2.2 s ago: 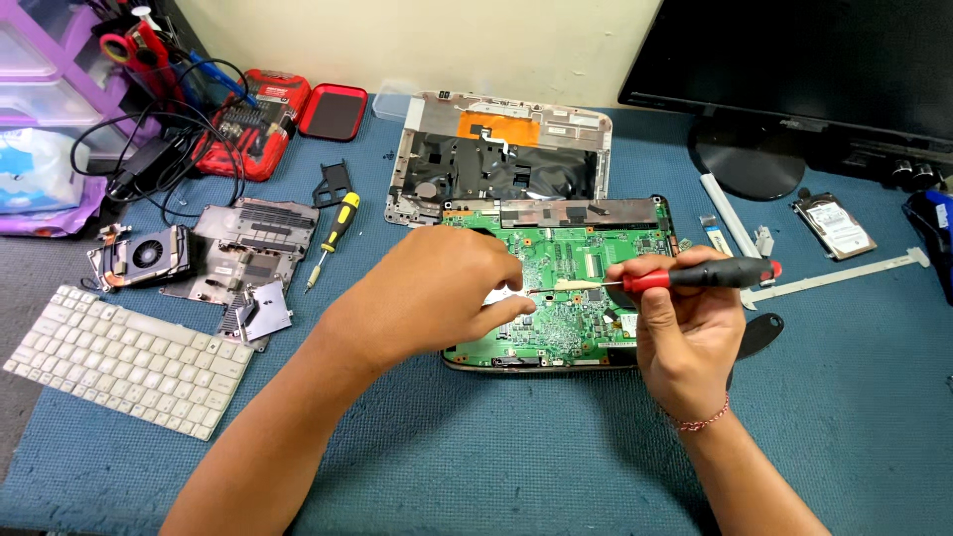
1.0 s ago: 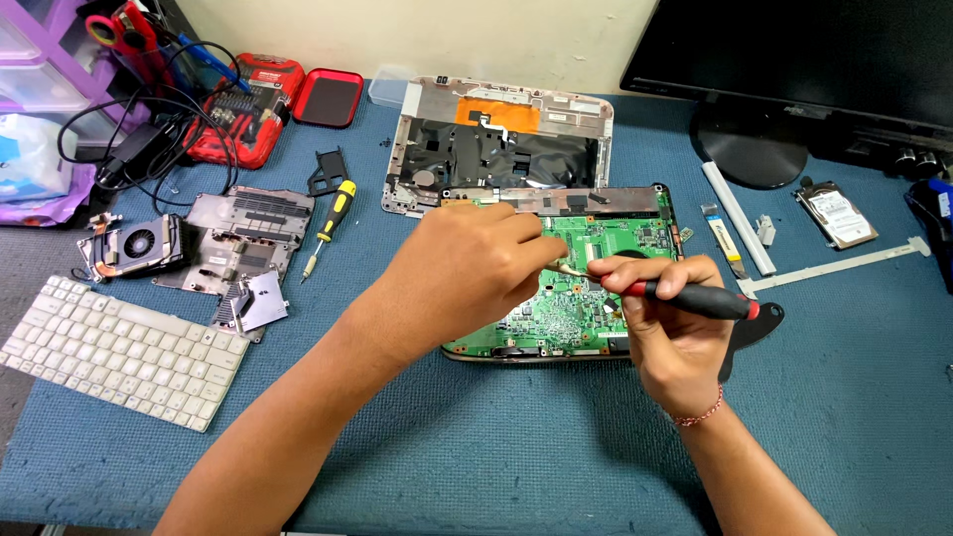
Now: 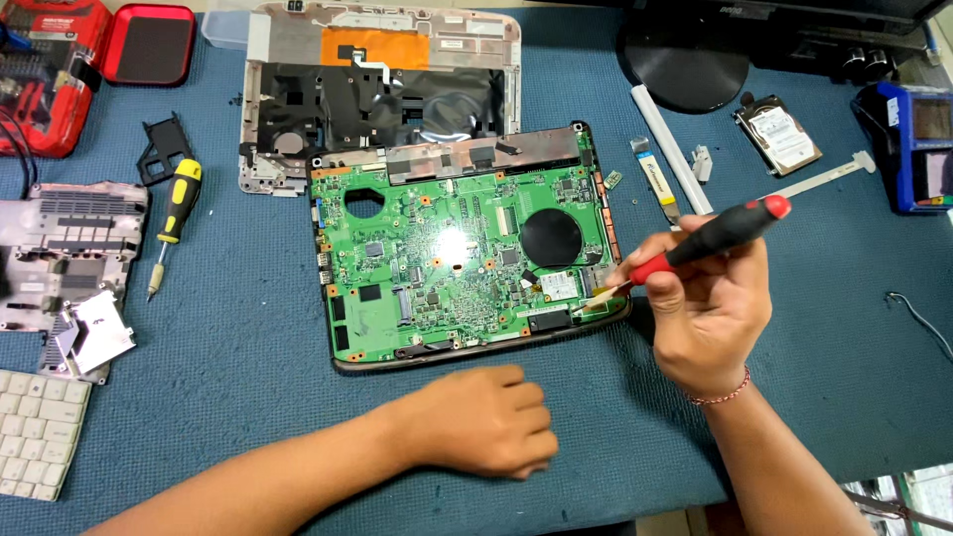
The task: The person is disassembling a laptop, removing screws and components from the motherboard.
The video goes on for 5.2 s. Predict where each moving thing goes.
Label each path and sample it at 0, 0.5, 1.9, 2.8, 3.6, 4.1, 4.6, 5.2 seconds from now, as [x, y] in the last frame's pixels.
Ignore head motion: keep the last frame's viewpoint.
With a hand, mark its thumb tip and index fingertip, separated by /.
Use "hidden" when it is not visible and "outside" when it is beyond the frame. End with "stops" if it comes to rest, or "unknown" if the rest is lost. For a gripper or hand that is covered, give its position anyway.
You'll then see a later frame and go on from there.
red and black screwdriver: [682, 253] [602, 309] hidden hidden hidden hidden hidden hidden
left hand: [553, 455]/[524, 439] [549, 466]/[529, 444] [598, 364]/[602, 371] [601, 387]/[661, 327] [558, 363]/[557, 401] [598, 357]/[572, 390] [634, 352]/[585, 385] [562, 379]/[651, 396]
right hand: [658, 276]/[686, 231] [579, 329]/[602, 289] [610, 347]/[623, 362] [581, 341]/[548, 333] [592, 335]/[578, 335] [618, 360]/[621, 375] [601, 333]/[604, 356] [593, 346]/[590, 367]

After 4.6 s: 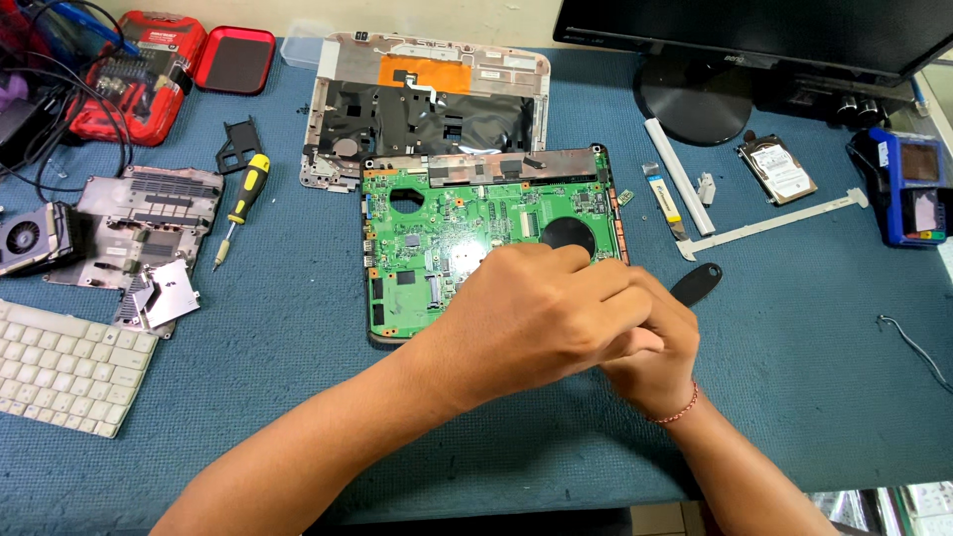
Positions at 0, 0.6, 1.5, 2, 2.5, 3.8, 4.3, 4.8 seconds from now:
left hand: [638, 301]/[596, 324] [577, 322]/[650, 332] [612, 336]/[615, 310] [587, 304]/[605, 319] [580, 314]/[630, 321] [672, 368]/[598, 299] [588, 300]/[611, 315] [594, 325]/[652, 320]
right hand: [611, 308]/[613, 327] [604, 320]/[600, 338] [601, 318]/[623, 342] [585, 316]/[602, 325] [606, 324]/[599, 336] [603, 322]/[614, 317] [595, 335]/[600, 311] [607, 323]/[608, 315]

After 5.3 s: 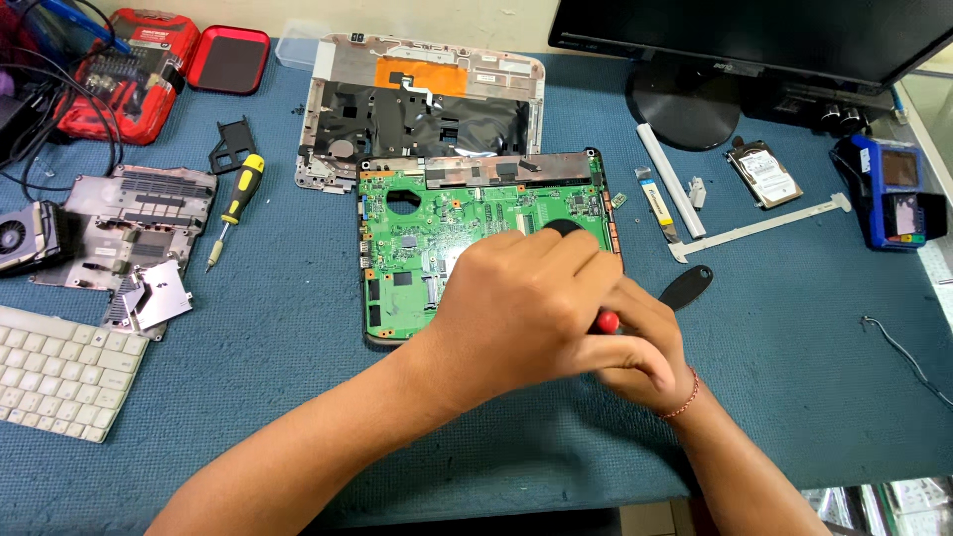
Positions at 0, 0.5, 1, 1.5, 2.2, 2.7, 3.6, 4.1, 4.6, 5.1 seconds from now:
red and black screwdriver: [603, 320] [680, 269] [696, 271] [728, 266] [730, 268] [683, 277] [592, 345] [599, 342] stops
small black laptop speaker: hidden [441, 330] [441, 330] [441, 330] [441, 330] [444, 330] [449, 329] [440, 320] [430, 309] [420, 299]
left hand: [675, 366]/[579, 295] [543, 304]/[551, 295] [604, 291]/[588, 260] [561, 331]/[546, 310] [554, 321]/[545, 312] [479, 341]/[482, 302] [443, 330]/[422, 330] [443, 330]/[435, 333] [435, 330]/[429, 325] [400, 315]/[431, 273]
right hand: [601, 313]/[578, 319] [657, 282]/[675, 246] [670, 275]/[699, 251] [705, 268]/[744, 252] [706, 269]/[741, 252] [665, 279]/[657, 277] [572, 324]/[567, 314] [574, 327]/[570, 314] [573, 327]/[569, 314] [570, 324]/[561, 308]

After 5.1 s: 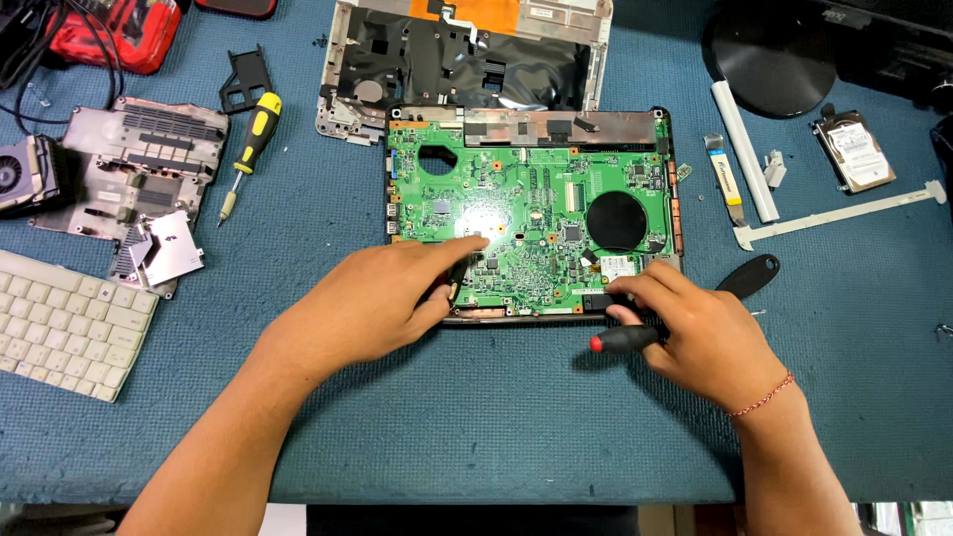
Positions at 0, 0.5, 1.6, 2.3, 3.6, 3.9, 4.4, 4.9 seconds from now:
red and black screwdriver: [652, 333] [651, 332] [651, 333] [651, 334] [639, 335] [639, 334] [648, 332] [621, 345]
small black laptop speaker: [459, 277] [476, 284] [468, 300] hidden hidden hidden [499, 346] [484, 341]
left hand: [436, 294]/[471, 247] [443, 304]/[448, 290] [459, 314]/[454, 297] [445, 300]/[454, 308] [477, 299]/[475, 310] [479, 297]/[479, 307] [474, 336]/[481, 320] [437, 306]/[443, 297]
right hand: [620, 314]/[611, 295] [620, 315]/[615, 297] [619, 315]/[614, 297] [619, 315]/[614, 297] [609, 312]/[612, 312] [605, 311]/[612, 314] [611, 313]/[607, 299] [565, 323]/[571, 313]

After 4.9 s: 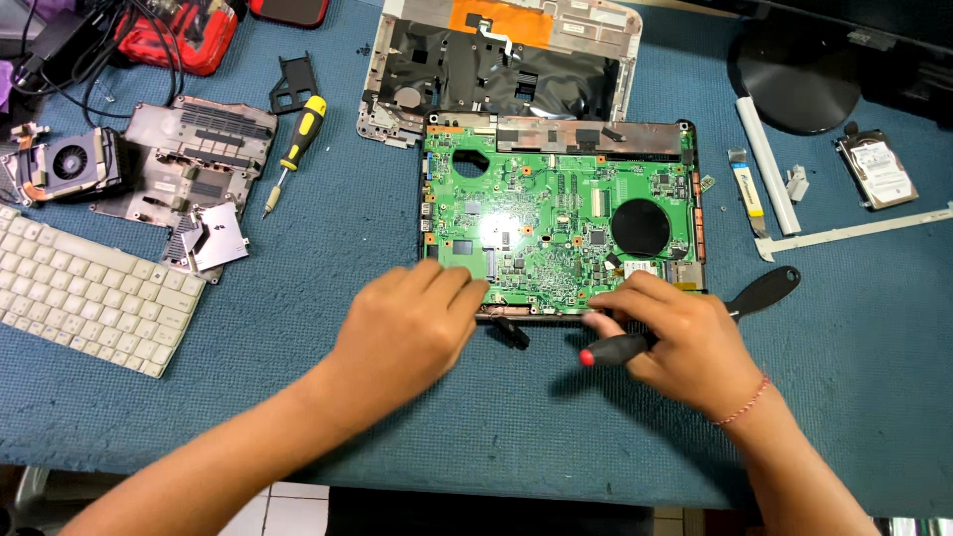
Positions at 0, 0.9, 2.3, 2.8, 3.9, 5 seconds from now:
red and black screwdriver: [643, 342] [612, 370] [529, 322] stops
metal tweezers: hidden hidden [633, 235] [549, 231] [535, 278] [529, 279]
left hand: [467, 298]/[473, 290] [507, 334]/[504, 311] [485, 332]/[458, 312] [484, 325]/[447, 312] [483, 310]/[472, 302] [483, 308]/[475, 301]
right hand: [589, 321]/[594, 311] [604, 401]/[597, 362] [662, 255]/[611, 251] [545, 285]/[533, 250] [517, 294]/[515, 275] [512, 297]/[507, 277]

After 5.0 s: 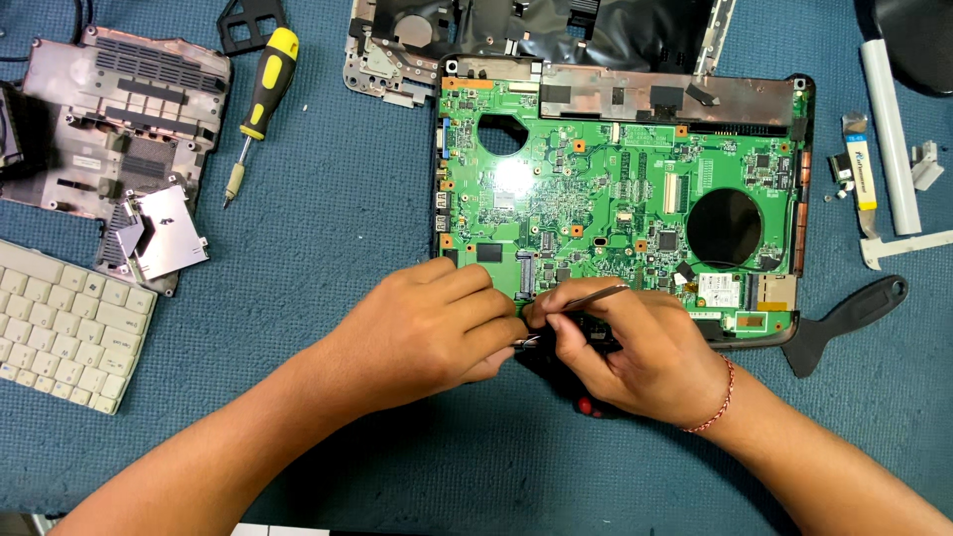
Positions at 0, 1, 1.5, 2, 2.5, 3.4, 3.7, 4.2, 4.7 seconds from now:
metal tweezers: [579, 304] [593, 304] [594, 308] [612, 302] [599, 314] [603, 329] [599, 328] [595, 322] [594, 313]
right hand: [556, 325]/[550, 299] [561, 327]/[565, 306] [569, 324]/[573, 302] [571, 322]/[577, 301] [570, 332]/[574, 318] [567, 344]/[563, 329] [563, 342]/[565, 324] [564, 337]/[564, 321] [566, 331]/[568, 313]

